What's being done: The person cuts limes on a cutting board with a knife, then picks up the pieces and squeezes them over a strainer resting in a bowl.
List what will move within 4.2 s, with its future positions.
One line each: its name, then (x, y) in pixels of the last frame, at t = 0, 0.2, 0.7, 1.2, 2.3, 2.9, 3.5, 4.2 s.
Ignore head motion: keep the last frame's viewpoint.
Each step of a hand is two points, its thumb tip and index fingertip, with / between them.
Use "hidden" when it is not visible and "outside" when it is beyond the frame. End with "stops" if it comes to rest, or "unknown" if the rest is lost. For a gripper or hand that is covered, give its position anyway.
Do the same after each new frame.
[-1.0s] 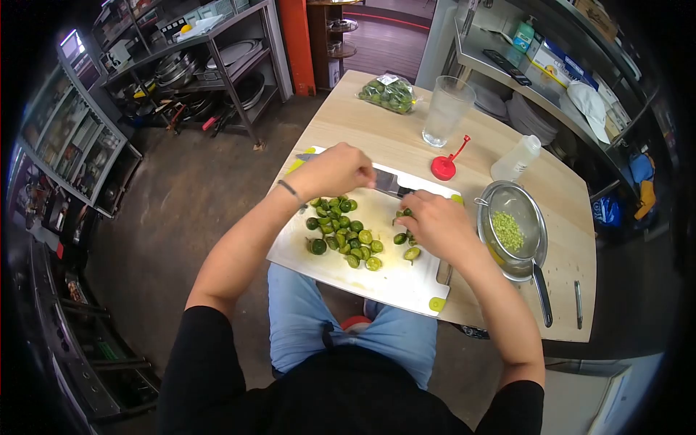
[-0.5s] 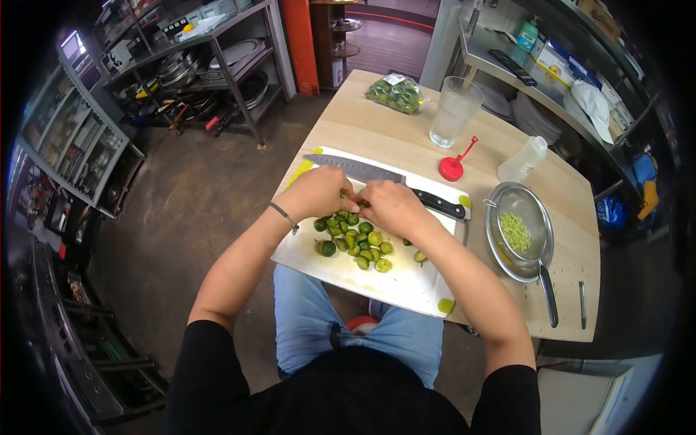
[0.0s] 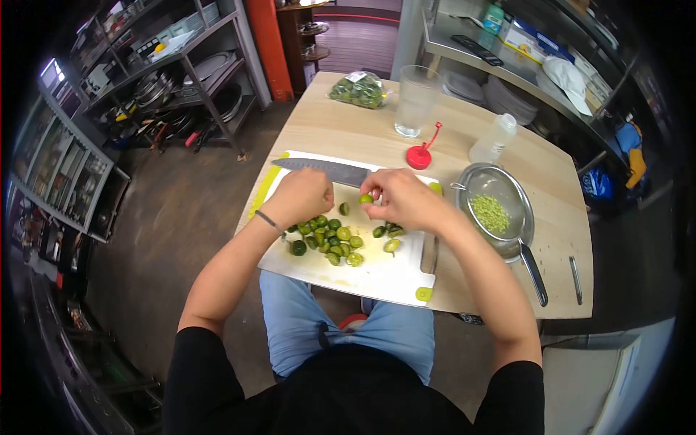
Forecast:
small cut green lime: (365, 200) (450, 184) hidden hidden (511, 208) (509, 204) (517, 198) (527, 191)
small cut dark green lime: (344, 208) (344, 208) (351, 220) (394, 193) hidden (498, 197) hidden hidden
left hand: (328, 205)/(324, 196) (344, 210)/(341, 200) (354, 231)/(354, 218) (392, 200)/(389, 188) (485, 197)/(490, 195) (495, 198)/(497, 192) (500, 187)/(508, 188) (511, 199)/(509, 189)
right hand: (367, 204)/(369, 189) (450, 194)/(452, 180) (506, 207)/(505, 202) (511, 208)/(508, 204) (511, 211)/(516, 210) (512, 206)/(517, 207) (520, 198)/(519, 198) (524, 194)/(523, 192)

